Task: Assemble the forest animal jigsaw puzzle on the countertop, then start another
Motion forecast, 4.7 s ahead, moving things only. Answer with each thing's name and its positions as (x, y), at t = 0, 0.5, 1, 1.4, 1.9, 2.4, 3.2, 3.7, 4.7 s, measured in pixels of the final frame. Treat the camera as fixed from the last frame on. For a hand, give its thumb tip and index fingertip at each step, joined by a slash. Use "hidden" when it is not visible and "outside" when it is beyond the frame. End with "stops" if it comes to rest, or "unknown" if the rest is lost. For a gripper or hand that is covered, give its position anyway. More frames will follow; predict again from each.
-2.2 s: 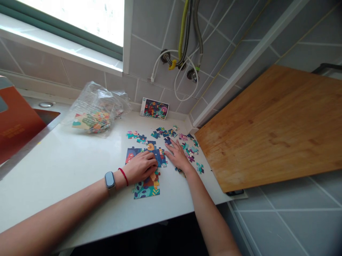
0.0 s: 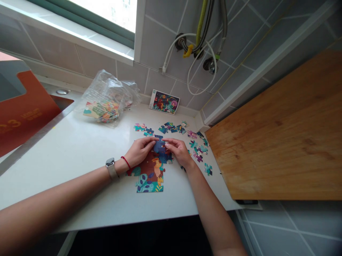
dark blue edge puzzle piece: (159, 146) (158, 148) (155, 153) (167, 140) (146, 134) (140, 137) stops
left hand: (156, 141)/(159, 142) (157, 142)/(160, 141) (156, 140)/(158, 141) (128, 114)/(132, 114) (132, 118)/(136, 120) (139, 125)/(141, 128) (140, 128)/(143, 128) (137, 131)/(141, 131) (133, 129)/(140, 131)
right hand: (165, 144)/(161, 141) (162, 147)/(164, 143) (158, 160)/(158, 146) (170, 138)/(173, 139) (148, 131)/(153, 132) (142, 133)/(143, 133) (141, 133)/(142, 133) (146, 127)/(146, 129) (167, 115)/(157, 124)

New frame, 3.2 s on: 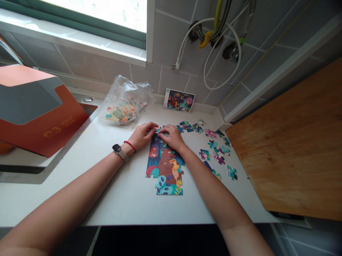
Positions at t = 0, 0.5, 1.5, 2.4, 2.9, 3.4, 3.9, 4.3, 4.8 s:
right hand: (157, 134)/(158, 133) (162, 128)/(162, 130) (183, 115)/(172, 124) (218, 115)/(203, 119) (206, 123)/(202, 125) (200, 131)/(201, 126) (198, 131)/(199, 126) (196, 131)/(196, 128) (196, 131)/(197, 127)

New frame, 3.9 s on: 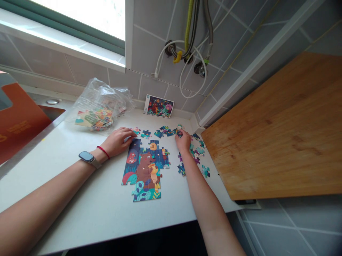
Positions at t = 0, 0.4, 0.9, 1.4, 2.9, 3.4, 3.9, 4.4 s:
left hand: (134, 138)/(137, 139) (134, 138)/(137, 139) (134, 138)/(138, 139) (134, 139)/(139, 140) (139, 144)/(142, 144) stops
right hand: (177, 135)/(178, 130) (175, 135)/(176, 132) (175, 135)/(176, 131) (179, 130)/(179, 131) (204, 166)/(204, 152) (193, 161)/(193, 150) (199, 153)/(195, 143) (191, 160)/(187, 153)

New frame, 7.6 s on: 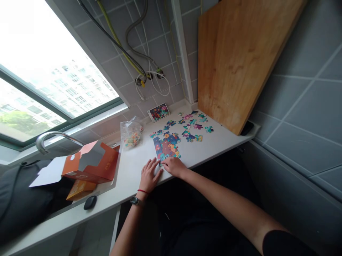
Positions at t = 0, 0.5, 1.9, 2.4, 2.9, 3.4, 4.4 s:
left hand: (160, 169)/(160, 161) (162, 171)/(160, 158) (166, 171)/(165, 160) (167, 169)/(165, 161) (169, 163)/(168, 154) (169, 150)/(170, 143) (173, 146)/(177, 140)
right hand: (163, 165)/(159, 166) (169, 156)/(165, 155) (172, 156)/(169, 153) (172, 156)/(169, 153) (172, 157)/(169, 153) (172, 157)/(170, 153) (178, 167)/(172, 161)

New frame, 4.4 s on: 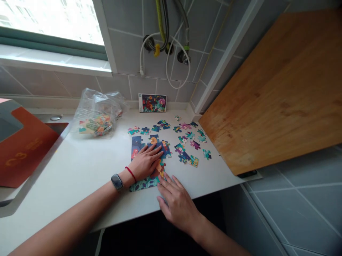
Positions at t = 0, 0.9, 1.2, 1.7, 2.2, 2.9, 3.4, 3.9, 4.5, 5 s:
navy puzzle piece with green leaves: (184, 157) (188, 156) (188, 153) (169, 151) (148, 139) (150, 142) (154, 144) (155, 143) (144, 140) (144, 141)
left hand: (159, 160)/(165, 153) (159, 163)/(164, 158) (159, 163)/(164, 157) (159, 165)/(164, 160) (162, 167)/(165, 167) (144, 143)/(146, 138) (141, 141)/(142, 143) (128, 141)/(137, 135) (137, 142)/(141, 140) (137, 142)/(141, 139)
right hand: (159, 199)/(152, 185) (188, 159)/(188, 150) (187, 155)/(191, 159) (170, 151)/(173, 148) (144, 136)/(147, 135) (145, 134)/(145, 132) (156, 129)/(156, 129) (156, 146)/(154, 138) (146, 143)/(144, 138) (147, 141)/(143, 138)

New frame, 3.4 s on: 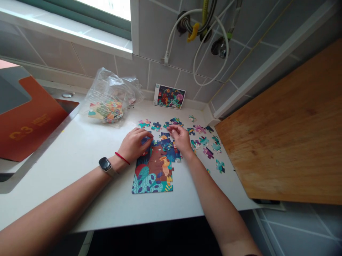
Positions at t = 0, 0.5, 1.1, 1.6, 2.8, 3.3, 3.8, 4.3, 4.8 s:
navy puzzle piece with green leaves: (166, 144) (166, 143) (155, 138) stops
left hand: (152, 138)/(152, 140) (138, 135)/(147, 129) (147, 137)/(151, 135) (147, 137)/(151, 135) (146, 137)/(151, 135) stops
right hand: (170, 127)/(169, 127) (166, 145)/(165, 136) (156, 140)/(154, 134) (157, 139)/(154, 134) (149, 154)/(151, 139) (158, 140)/(156, 134) (156, 139)/(154, 135) (155, 139)/(153, 135) (158, 138)/(154, 135)

